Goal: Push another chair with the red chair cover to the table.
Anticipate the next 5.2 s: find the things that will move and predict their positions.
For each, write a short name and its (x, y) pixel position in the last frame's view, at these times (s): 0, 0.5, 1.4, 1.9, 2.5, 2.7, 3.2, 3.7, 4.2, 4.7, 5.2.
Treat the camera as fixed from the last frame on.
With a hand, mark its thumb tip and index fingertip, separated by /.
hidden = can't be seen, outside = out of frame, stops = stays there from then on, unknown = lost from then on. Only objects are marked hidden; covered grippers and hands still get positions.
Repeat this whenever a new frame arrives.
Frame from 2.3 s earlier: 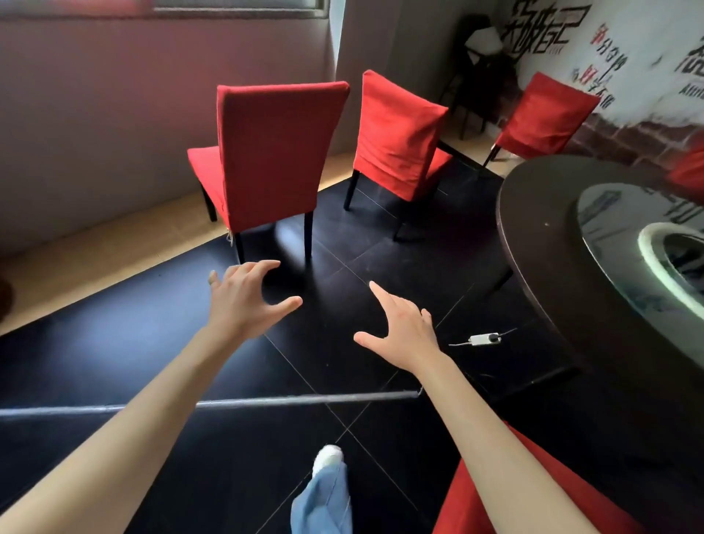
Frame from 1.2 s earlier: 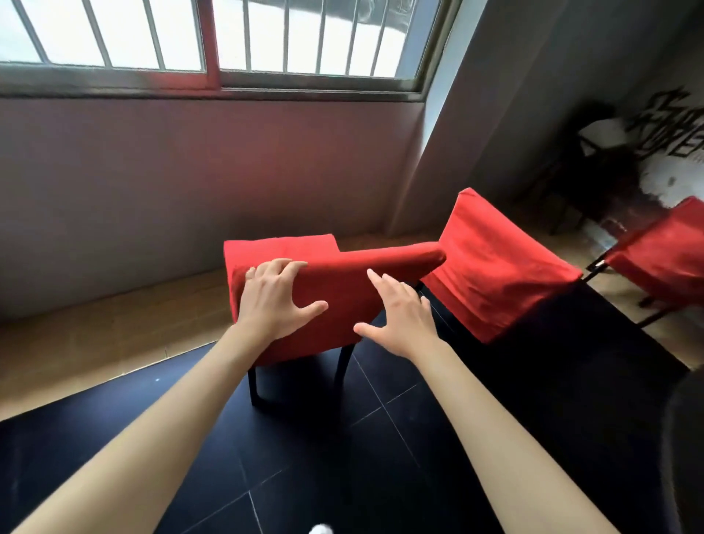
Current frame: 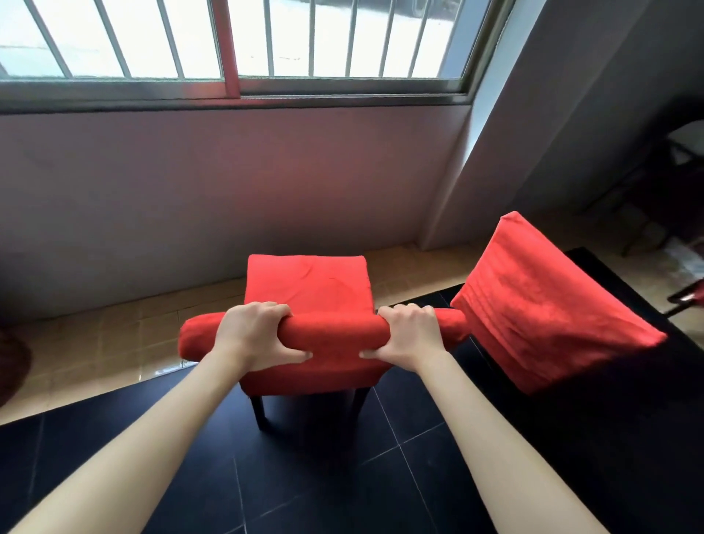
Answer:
chair with red cover: (319, 325) (328, 353) (295, 420) (266, 442) (213, 458) (209, 458) (193, 460) (205, 467) (218, 469) (258, 501) outside
left hand: (311, 351)/(289, 323) (280, 390)/(266, 351) (126, 486)/(167, 415) (47, 474)/(118, 408) outside/(55, 378) outside/(45, 376) (7, 359)/(86, 339) (47, 365)/(127, 354) (91, 378)/(136, 349) (154, 412)/(196, 382) (254, 496)/(311, 463)
right hand: (357, 353)/(383, 325) (332, 410)/(376, 394) outside outside outside outside outside (21, 435)/(18, 512) (40, 448)/(28, 532) (99, 486)/outside outside

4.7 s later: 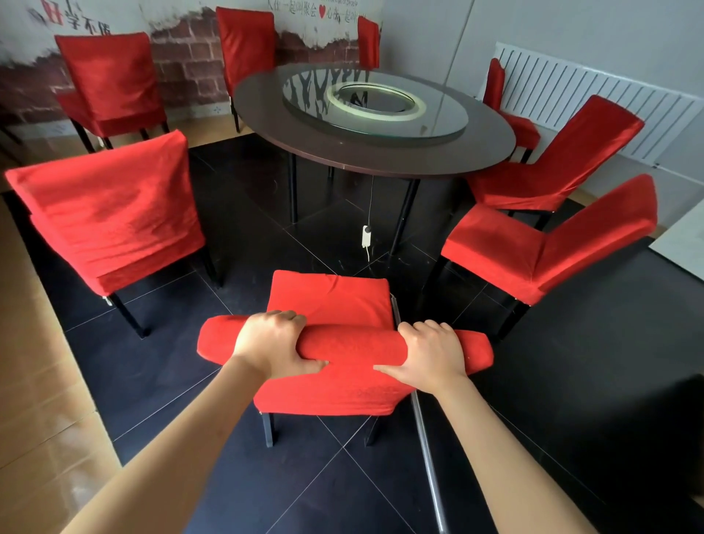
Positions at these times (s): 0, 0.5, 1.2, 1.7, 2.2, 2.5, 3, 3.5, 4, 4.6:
chair with red cover: (336, 345) (350, 264) (335, 240) (335, 235) (330, 243) (329, 242) (337, 236) (333, 219) (326, 209) (327, 206)
left hand: (321, 368)/(291, 343) (341, 273)/(315, 261) (317, 248)/(292, 241) (318, 240)/(294, 234) (313, 250)/(289, 244) (310, 249)/(288, 242) (328, 242)/(303, 237) (320, 222)/(297, 216) (314, 209)/(294, 203) (315, 205)/(294, 200)
right hand: (373, 364)/(402, 331) (375, 279)/(398, 260) (351, 261)/(379, 246) (353, 255)/(381, 239) (349, 266)/(379, 252) (345, 266)/(378, 255) (362, 257)/(391, 243) (350, 236)/(379, 225) (342, 221)/(370, 214) (343, 218)/(371, 210)

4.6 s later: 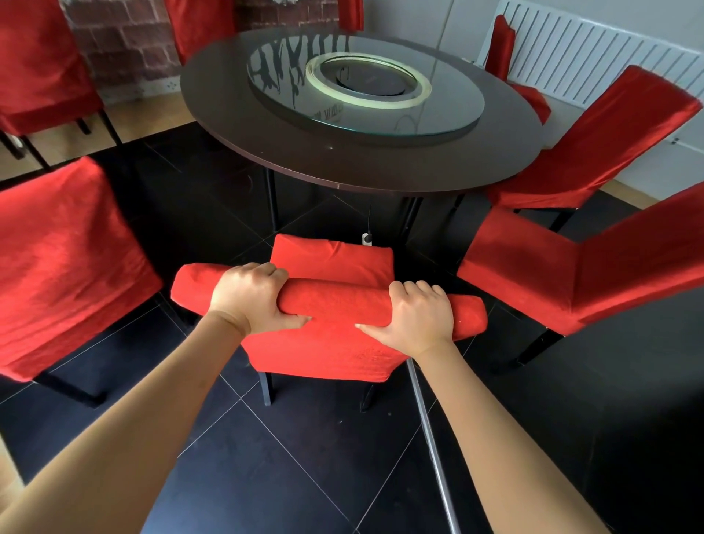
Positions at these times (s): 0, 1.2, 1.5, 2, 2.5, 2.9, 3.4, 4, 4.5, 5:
chair with red cover: (330, 308) (348, 303) stops
chair with red cover: (64, 268) (64, 268) (64, 268) (64, 268) (64, 268) (34, 268) (34, 267) (40, 278) (30, 281) (21, 234)
left hand: (311, 317)/(274, 297) (142, 315)/(107, 266) outside outside outside outside outside outside outside outside
right hand: (357, 323)/(402, 309) (263, 314)/(294, 262) (46, 322)/(92, 257) outside (1, 204)/(11, 158) (13, 224)/(25, 191) (11, 224)/(38, 199) outside/(53, 235) outside/(30, 266) outside/(10, 224)

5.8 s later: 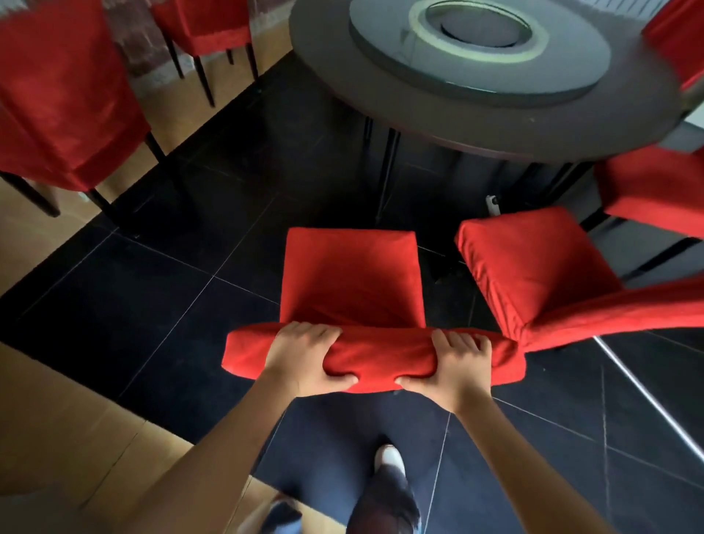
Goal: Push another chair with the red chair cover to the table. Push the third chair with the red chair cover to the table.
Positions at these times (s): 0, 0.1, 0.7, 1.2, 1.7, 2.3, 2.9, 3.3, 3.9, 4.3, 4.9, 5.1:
chair with red cover: (357, 328) (360, 334) (356, 316) (367, 271) (364, 249) (366, 245) (361, 237) stops
chair with red cover: (60, 110) (60, 110) (60, 110) (60, 110) (60, 110) (60, 110) (60, 110) (60, 110) (60, 110) (60, 110) (38, 58) (48, 69)
left hand: (350, 384)/(329, 347) (345, 393)/(328, 350) (327, 354)/(318, 313) (336, 272)/(331, 241) (327, 236)/(322, 210) (333, 223)/(329, 196) (236, 169)/(220, 143) (89, 111)/(67, 87) (38, 28)/(13, 13) outside (34, 25)/(6, 23) (41, 29)/(13, 34)
right hand: (397, 381)/(437, 360) (392, 390)/(434, 375) (365, 359)/(410, 354) (368, 279)/(410, 283) (361, 237)/(400, 244) (362, 234)/(399, 226) (288, 173)/(312, 145) (157, 118)/(185, 90) (86, 30)/(103, 8) outside (49, 16)/outside (60, 25)/(52, 17)

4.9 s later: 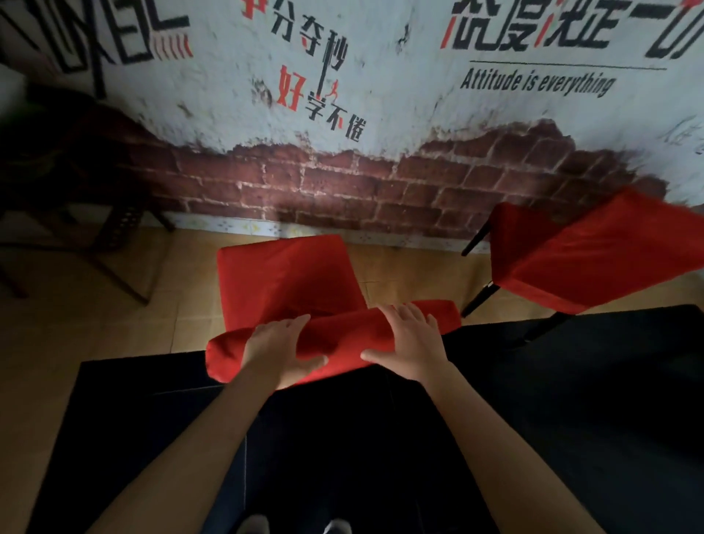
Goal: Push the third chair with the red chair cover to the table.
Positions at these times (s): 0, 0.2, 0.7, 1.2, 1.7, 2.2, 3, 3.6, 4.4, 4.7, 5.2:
chair with red cover: (313, 325) (313, 326) (316, 328) (324, 353) (317, 389) (293, 430) (229, 460) (197, 448) (267, 509) outside outside
left hand: (327, 355)/(309, 309) (332, 356)/(306, 315) (330, 358)/(305, 323) (308, 397)/(300, 349) (260, 443)/(267, 387) (191, 480)/(229, 416) (125, 435)/(206, 409) (110, 396)/(192, 400) (204, 457)/(278, 466) (266, 513)/(341, 516) outside
right hand: (360, 351)/(379, 299) (365, 351)/(375, 304) (364, 353)/(379, 317) (346, 405)/(383, 371) (295, 470)/(352, 446) (213, 529)/(292, 517) (94, 490)/outside (68, 436)/(92, 524) (169, 509)/outside outside outside

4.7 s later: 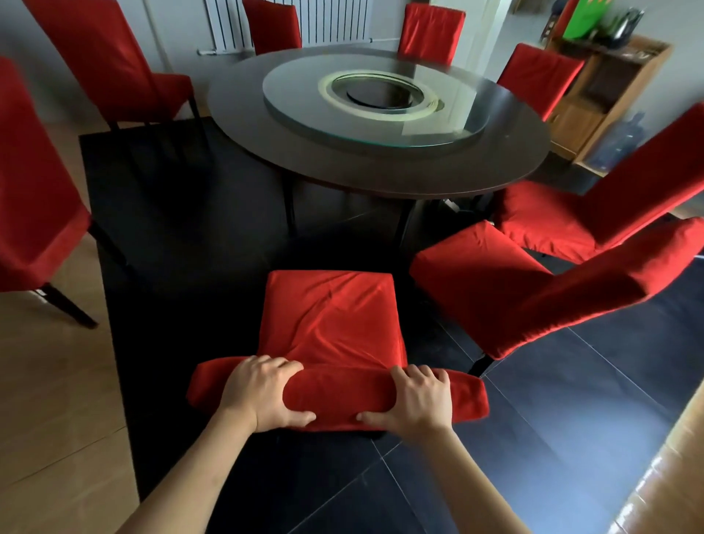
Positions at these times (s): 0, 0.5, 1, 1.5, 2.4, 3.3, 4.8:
chair with red cover: (333, 363) (339, 308) (329, 299) (329, 299) (333, 303) (227, 224) hidden
left hand: (317, 411)/(303, 357) (319, 345)/(307, 308) (319, 334)/(307, 301) (321, 335)/(308, 298) (317, 334)/(300, 296) outside outside
right hand: (353, 416)/(391, 379) (351, 347)/(388, 330) (349, 337)/(385, 320) (350, 335)/(385, 315) (350, 335)/(382, 311) (85, 209)/(112, 190) outside

